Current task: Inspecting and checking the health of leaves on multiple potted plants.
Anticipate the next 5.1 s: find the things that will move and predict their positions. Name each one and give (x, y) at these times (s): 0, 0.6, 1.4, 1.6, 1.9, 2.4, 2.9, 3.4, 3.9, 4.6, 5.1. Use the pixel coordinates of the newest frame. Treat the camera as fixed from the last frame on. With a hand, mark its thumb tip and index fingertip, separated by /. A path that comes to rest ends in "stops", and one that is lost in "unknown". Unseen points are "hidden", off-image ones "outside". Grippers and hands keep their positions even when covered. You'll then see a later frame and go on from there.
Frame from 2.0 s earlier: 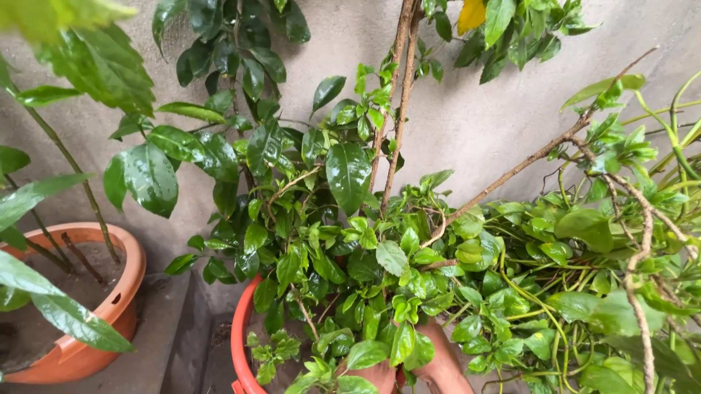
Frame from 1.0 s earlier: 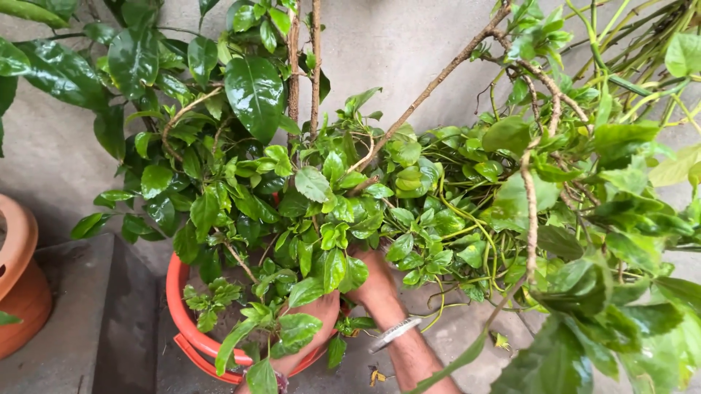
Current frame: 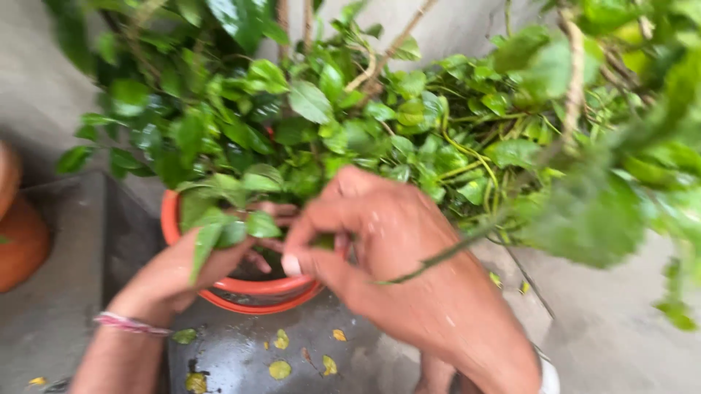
left hand: (254, 227)/(280, 211) (241, 219)/(263, 209) (202, 200)/(218, 199) (174, 177)/(186, 170) (141, 164)/(144, 142) (173, 163)/(164, 95) (260, 177)/(282, 121) (227, 180)/(241, 130) (228, 177)/(232, 129) (188, 123)/(161, 65) (169, 118)/(112, 63)
right hand: (294, 261)/(296, 248) (263, 380)/(262, 366) (389, 117)/(378, 110) (373, 103)/(366, 102) (412, 88)/(430, 67) (314, 148)/(341, 97) (343, 135)/(353, 99) (336, 126)/(351, 86) (341, 132)/(356, 81) (336, 61)/outside (284, 111)/(334, 41)

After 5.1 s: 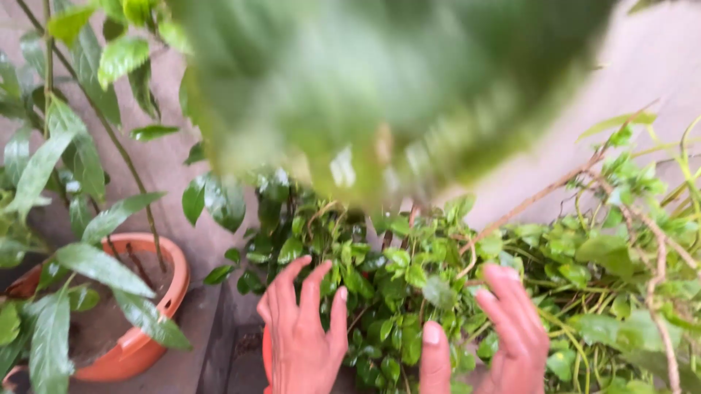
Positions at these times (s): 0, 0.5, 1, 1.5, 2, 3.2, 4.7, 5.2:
leafy hibiscus branch: (345, 263) (345, 263) (337, 299) (336, 299) (340, 294) (343, 293) (333, 287) (333, 287)
left hand: (343, 296)/(327, 262) (326, 295)/(314, 276) (321, 305)/(307, 293) (314, 303)/(305, 290) (304, 297)/(317, 302) (345, 316)/(324, 301) (301, 380)/(296, 360) (287, 368)/(301, 351)
right hand: (433, 323)/(477, 293) (354, 338)/(378, 290) (340, 341)/(349, 305) (347, 336)/(359, 303) (348, 334)/(374, 295) (359, 336)/(363, 325) (319, 378)/(324, 342) (323, 375)/(317, 368)

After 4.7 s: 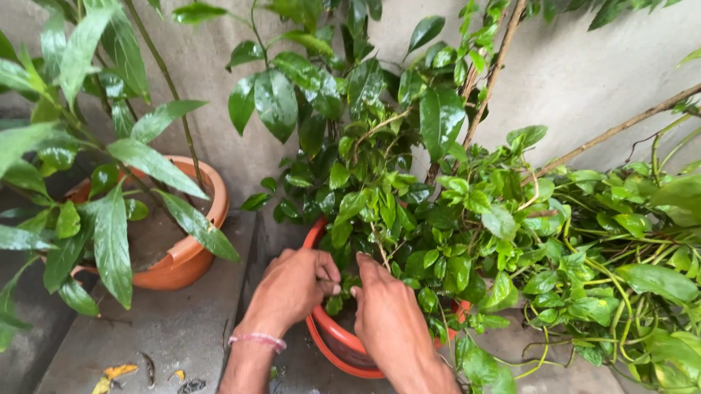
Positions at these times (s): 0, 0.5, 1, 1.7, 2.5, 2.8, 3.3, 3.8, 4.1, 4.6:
left hand: (338, 292)/(332, 274) (323, 281)/(336, 266) (327, 270)/(336, 260) (347, 259)/(336, 250) (357, 251)/(340, 258) (337, 248)/(327, 243) (341, 242)/(335, 246) (334, 243)/(330, 218) (345, 254)/(349, 211) (359, 224)/(370, 238)
right hand: (358, 289)/(362, 256) (360, 288)/(353, 282) (346, 282)/(347, 284) (353, 303)/(360, 256) (342, 288)/(363, 240) (334, 292)/(350, 247) (435, 277)/(421, 280) (396, 226)/(410, 218) (398, 219)/(405, 219) (402, 220)/(398, 222)

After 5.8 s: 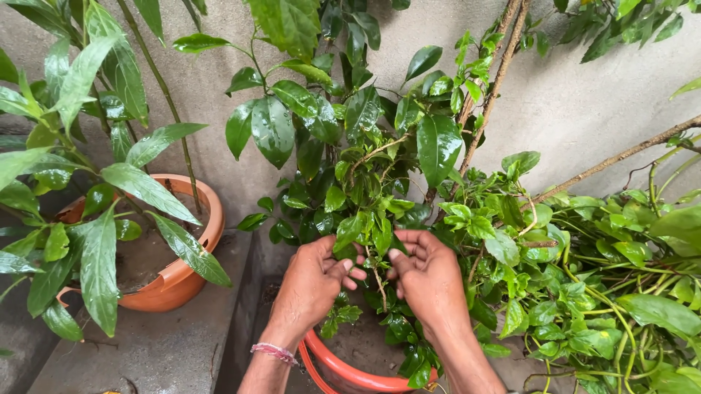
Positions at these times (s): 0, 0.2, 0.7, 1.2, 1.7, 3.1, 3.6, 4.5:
leafy hibiscus branch: (370, 228) (368, 225) (370, 227) (371, 231) (370, 230) (369, 225) (378, 219) (380, 217)
left hand: (350, 261)/(361, 249) (333, 275)/(355, 244) (338, 250)/(352, 244) (353, 260)/(351, 244) (344, 262)/(352, 245) (310, 242)/(319, 224) (353, 224)/(350, 207) (384, 254)/(391, 230)
right hand: (393, 251)/(392, 240) (405, 236)/(405, 252) (411, 243)/(414, 229) (399, 242)/(396, 247) (397, 246)/(394, 254) (404, 230)/(428, 215) (399, 236)/(406, 230) (408, 242)/(404, 230)

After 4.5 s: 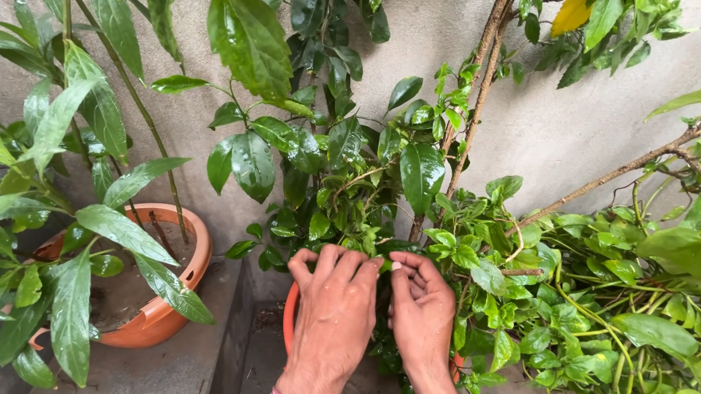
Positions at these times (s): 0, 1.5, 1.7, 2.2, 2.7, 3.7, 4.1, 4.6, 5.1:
left hand: (370, 283)/(376, 258) (367, 286)/(368, 267) (372, 291)/(370, 271) (366, 290)/(366, 266) (364, 281)/(361, 258) (345, 274)/(349, 253) (337, 272)/(345, 251) (332, 272)/(341, 246) (296, 248)/(304, 221)
right hand: (395, 267)/(391, 256) (382, 267)/(379, 271) (384, 261)/(378, 275) (377, 268)/(378, 268) (375, 274)/(378, 263) (376, 274)/(370, 248) (380, 283)/(363, 262) (384, 283)/(366, 261) (336, 307)/(344, 299)

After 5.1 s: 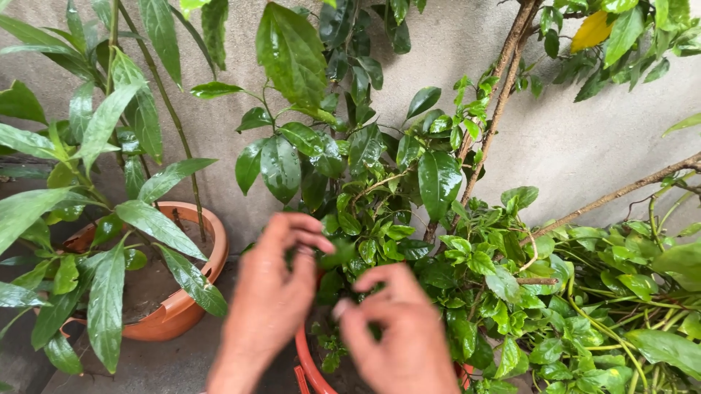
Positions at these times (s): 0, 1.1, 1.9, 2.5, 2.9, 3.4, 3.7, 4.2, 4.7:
leafy hibiscus branch: (372, 243) (370, 254) (368, 256) (367, 262) (364, 258) (359, 257) stops
left hand: (310, 255)/(319, 228) (352, 258)/(344, 257) (352, 264)/(338, 270) (340, 266)/(331, 262) (321, 265)/(324, 255) (327, 268)/(326, 254) (338, 261)/(327, 261) (344, 272)/(335, 262) (314, 253)/(323, 283)
right hand: (348, 314)/(356, 306) (394, 260)/(416, 218) (398, 257)/(391, 261) (404, 252)/(392, 265) (414, 249)/(408, 253) (396, 258)/(400, 246) (395, 263)/(396, 251) (392, 253)/(397, 245) (388, 255)/(392, 245)

